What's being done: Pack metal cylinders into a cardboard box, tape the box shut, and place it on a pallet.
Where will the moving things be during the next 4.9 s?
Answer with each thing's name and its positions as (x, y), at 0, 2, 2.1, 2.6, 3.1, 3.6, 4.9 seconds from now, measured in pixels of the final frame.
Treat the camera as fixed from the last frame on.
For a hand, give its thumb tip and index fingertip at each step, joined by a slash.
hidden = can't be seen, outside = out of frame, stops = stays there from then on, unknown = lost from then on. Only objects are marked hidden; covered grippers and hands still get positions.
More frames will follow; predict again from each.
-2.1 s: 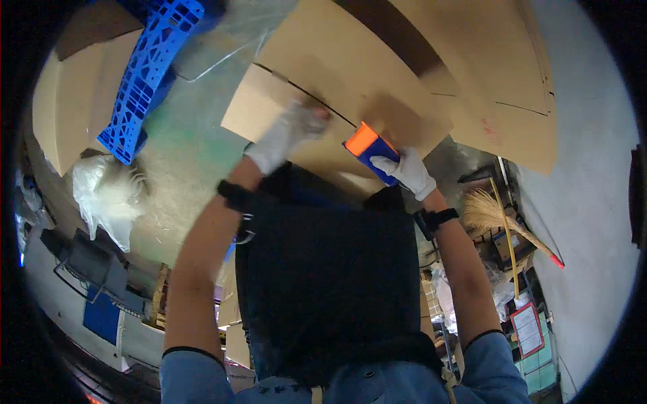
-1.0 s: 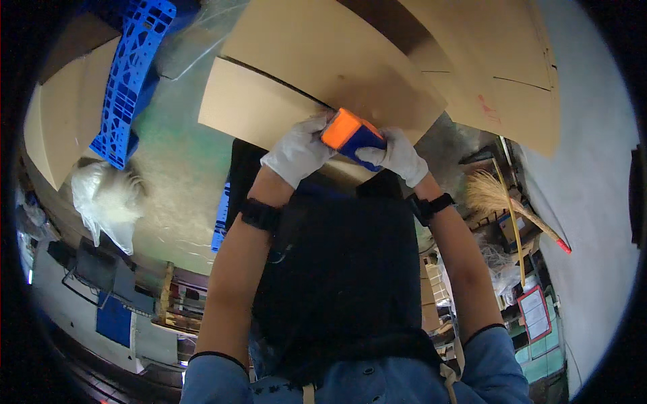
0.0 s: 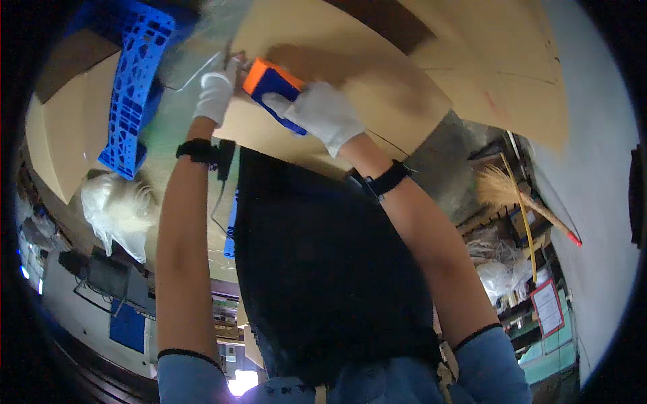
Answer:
orange and blue tape dispenser: (275, 92) hidden (205, 24) (118, 42) (81, 96) (81, 96) hidden
large cardboard box with red print: (334, 86) (225, 195) (199, 207) (164, 240) (141, 274) (134, 315) (207, 341)
left hand: (240, 54)/(232, 43) (169, 268)/(157, 255) (166, 297)/(164, 291) (172, 310)/(176, 303) (147, 345)/(150, 339) (155, 364)/(157, 355) (209, 360)/(211, 356)
right hand: (275, 117)/(305, 113) (349, 21)/(347, 34) (276, 26)/(292, 33) (161, 31)/(173, 17) (157, 48)/(165, 35) (99, 106)/(107, 97) (159, 293)/(158, 289)

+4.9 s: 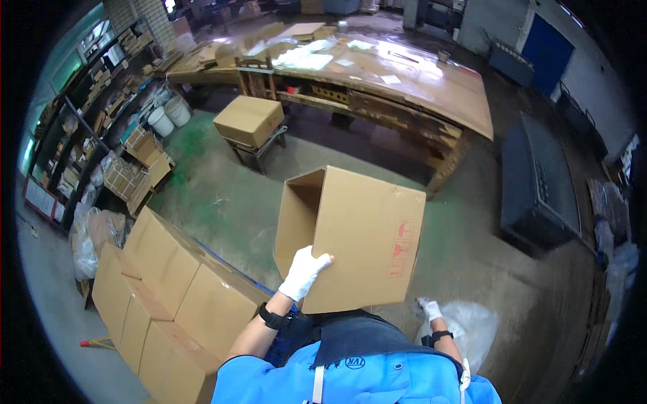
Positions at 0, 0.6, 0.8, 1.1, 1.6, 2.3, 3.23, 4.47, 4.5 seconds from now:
large cardboard box with red print: (349, 240) (256, 136) (231, 112) (228, 100) (233, 100) stops
flat cardboard sheet: (303, 29) (303, 29) (303, 29) (303, 29) (303, 29) (303, 29) (298, 29) (259, 38) (257, 39)
left hand: (331, 258)/(329, 253) (253, 115)/(248, 113) (242, 94)/(240, 91) (244, 86)/(244, 83) (280, 60)/(280, 56) (282, 23)/(280, 24) (280, 41)/(277, 44) (360, 61)/(363, 63) (358, 60)/(361, 62)
right hand: (417, 300)/(415, 303) (402, 229)/(404, 232) (376, 160)/(379, 165) (338, 105)/(338, 107) (313, 85)/(314, 90) (316, 35)/(313, 37) (310, 38)/(314, 39) (285, 38)/(281, 38) (278, 40)/(274, 43)

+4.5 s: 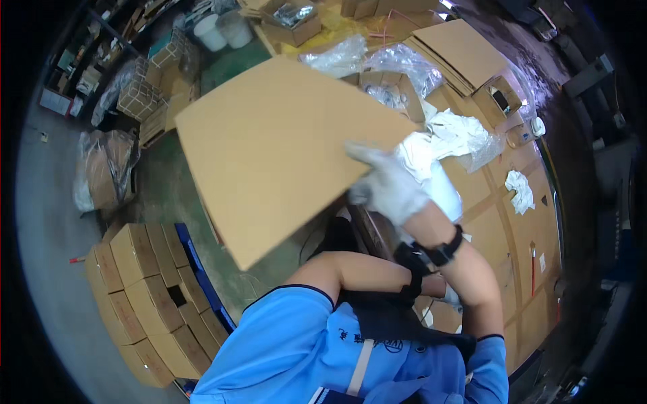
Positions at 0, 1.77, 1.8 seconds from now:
flat cardboard sheet: (283, 149) (267, 170) (267, 170)
left hand: (462, 310)/(466, 304) (404, 200)/(406, 200) (410, 187)/(413, 189)
right hand: (365, 160)/(356, 147) (436, 167)/(418, 168) (436, 170)/(419, 172)

